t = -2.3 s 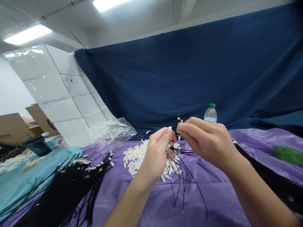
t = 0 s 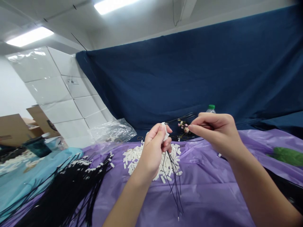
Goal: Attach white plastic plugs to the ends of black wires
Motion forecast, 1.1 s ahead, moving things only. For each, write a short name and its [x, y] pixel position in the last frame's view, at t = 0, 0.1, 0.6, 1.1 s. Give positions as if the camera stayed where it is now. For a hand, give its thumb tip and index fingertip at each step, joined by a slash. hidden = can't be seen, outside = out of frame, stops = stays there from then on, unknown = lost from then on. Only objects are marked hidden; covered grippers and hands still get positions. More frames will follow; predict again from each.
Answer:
right hand: [189, 126]/[193, 132] [190, 126]/[192, 132] [192, 128]/[191, 131] [185, 129]/[181, 129]

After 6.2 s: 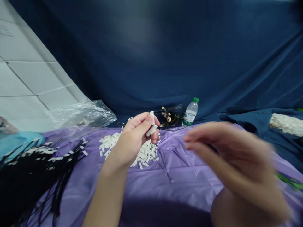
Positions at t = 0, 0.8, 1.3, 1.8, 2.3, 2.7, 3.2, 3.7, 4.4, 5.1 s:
bunch of black wires with white plugs: [160, 129] [154, 122] [149, 125] [147, 125] [149, 125] [157, 128] [160, 127] [162, 128] stops
left hand: [155, 116]/[159, 126] [143, 109]/[144, 116] [138, 109]/[139, 119] [137, 111]/[135, 117] [141, 111]/[139, 118] [152, 110]/[152, 120] [154, 111]/[155, 121] [157, 113]/[158, 124] [158, 113]/[159, 125] [161, 114]/[162, 124]

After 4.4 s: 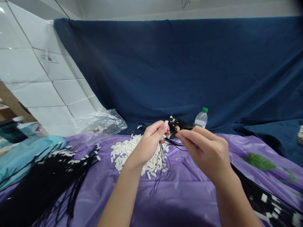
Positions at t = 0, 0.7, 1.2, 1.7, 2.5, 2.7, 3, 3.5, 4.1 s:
bunch of black wires with white plugs: [171, 137] [173, 138] [165, 134] [166, 131] [164, 132] [164, 132] [165, 132] [172, 134] [173, 134]
left hand: [168, 122]/[169, 133] [171, 123]/[172, 133] [154, 120]/[156, 122] [155, 121]/[158, 124] [152, 120]/[152, 121] [152, 119]/[153, 122] [154, 119]/[156, 121] [163, 119]/[166, 123] [163, 119]/[167, 126]
right hand: [182, 137]/[179, 138] [177, 135]/[174, 135] [173, 142]/[169, 143] [169, 139]/[166, 141] [197, 120]/[193, 119] [201, 121]/[201, 115] [227, 115]/[222, 113] [187, 134]/[185, 134] [189, 135]/[188, 137]

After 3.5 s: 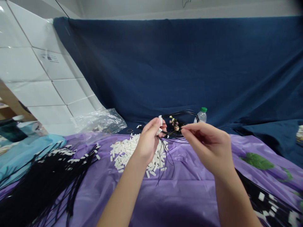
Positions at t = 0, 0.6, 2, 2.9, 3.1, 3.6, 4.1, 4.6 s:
bunch of black wires with white plugs: [170, 134] [171, 134] [173, 136] [166, 131] [165, 131] [167, 132] [167, 134] [172, 135]
left hand: [162, 119]/[164, 123] [162, 119]/[166, 125] [167, 120]/[170, 126] [152, 119]/[156, 121] [152, 119]/[156, 121] [155, 118]/[159, 121] [158, 116]/[162, 123] [160, 117]/[164, 122]
right hand: [185, 133]/[184, 133] [187, 134]/[186, 136] [182, 134]/[183, 126] [163, 140]/[158, 138] [161, 141]/[158, 138] [160, 138]/[156, 138] [159, 140]/[158, 137] [158, 139]/[159, 142]

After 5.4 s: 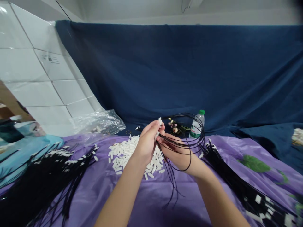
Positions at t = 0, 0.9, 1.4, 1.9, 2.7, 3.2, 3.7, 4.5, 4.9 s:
bunch of black wires with white plugs: [171, 139] [137, 132] [136, 132] [129, 125] [126, 124] [134, 125] [161, 132] [175, 136] [176, 137]
left hand: [162, 121]/[163, 125] [126, 116]/[127, 119] [123, 117]/[125, 120] [123, 117]/[122, 120] [127, 116]/[122, 123] [131, 117]/[130, 122] [149, 120]/[151, 123] [166, 125]/[170, 130] [168, 126]/[172, 132]
right hand: [158, 144]/[152, 136] [162, 164]/[158, 164] [166, 160]/[160, 164] [181, 142]/[171, 144] [221, 144]/[212, 157] [251, 133]/[232, 131] [194, 160]/[196, 156] [187, 141]/[185, 145] [187, 141]/[185, 144]

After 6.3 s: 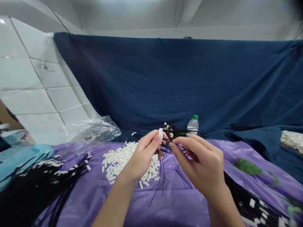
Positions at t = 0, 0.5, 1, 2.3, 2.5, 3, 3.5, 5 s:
bunch of black wires with white plugs: [168, 144] [167, 144] [167, 144] [158, 138] [157, 138] [150, 136] [151, 136] [164, 137]
left hand: [162, 134]/[168, 140] [163, 133]/[168, 139] [164, 132]/[168, 140] [146, 126]/[151, 128] [145, 126]/[149, 128] [140, 121]/[143, 125] [143, 123]/[145, 124] [157, 132]/[163, 136]
right hand: [176, 145]/[173, 145] [173, 145]/[170, 146] [173, 143]/[170, 145] [168, 153]/[167, 155] [165, 154]/[165, 160] [173, 138]/[172, 135] [188, 122]/[184, 123] [175, 140]/[175, 142]

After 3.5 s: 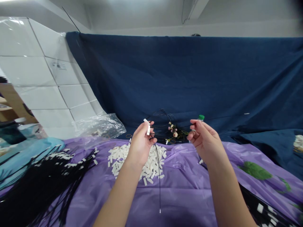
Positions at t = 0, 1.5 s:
bunch of black wires with white plugs: [158, 134] [172, 135]
left hand: [150, 120]/[152, 122] [165, 130]/[170, 134]
right hand: [197, 121]/[192, 122] [183, 138]/[183, 141]

